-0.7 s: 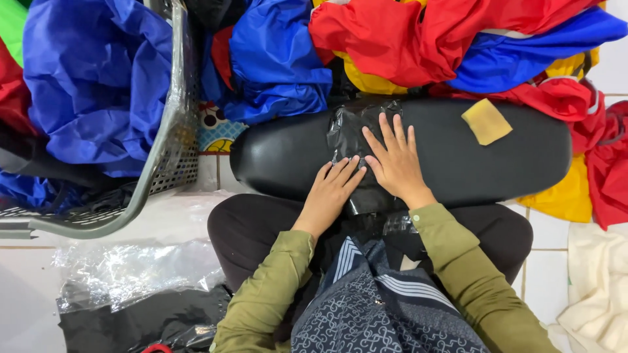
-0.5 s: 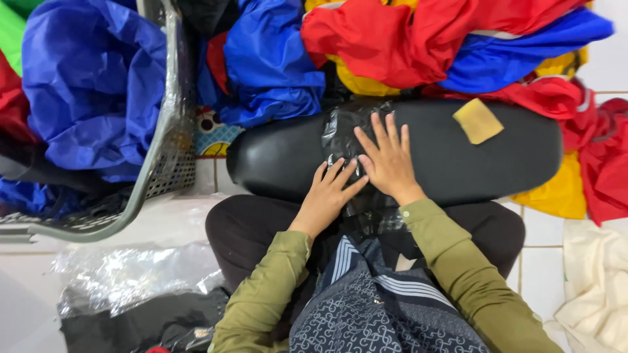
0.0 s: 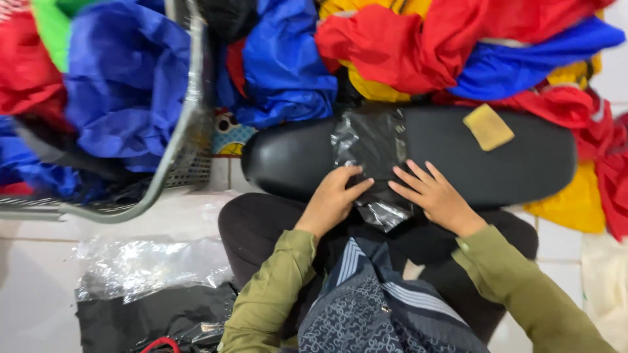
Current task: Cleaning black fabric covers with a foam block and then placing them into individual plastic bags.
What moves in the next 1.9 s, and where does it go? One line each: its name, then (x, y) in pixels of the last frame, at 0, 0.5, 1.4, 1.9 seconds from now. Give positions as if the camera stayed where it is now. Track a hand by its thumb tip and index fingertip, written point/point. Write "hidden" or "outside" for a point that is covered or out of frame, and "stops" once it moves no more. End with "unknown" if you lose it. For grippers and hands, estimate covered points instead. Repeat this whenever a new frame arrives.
left hand: (350, 196)/(369, 182) (344, 198)/(343, 205) (341, 185)/(340, 169) (386, 198)/(396, 168)
right hand: (422, 197)/(388, 183) (417, 198)/(388, 192) (407, 171)/(409, 185) (400, 162)/(405, 179)

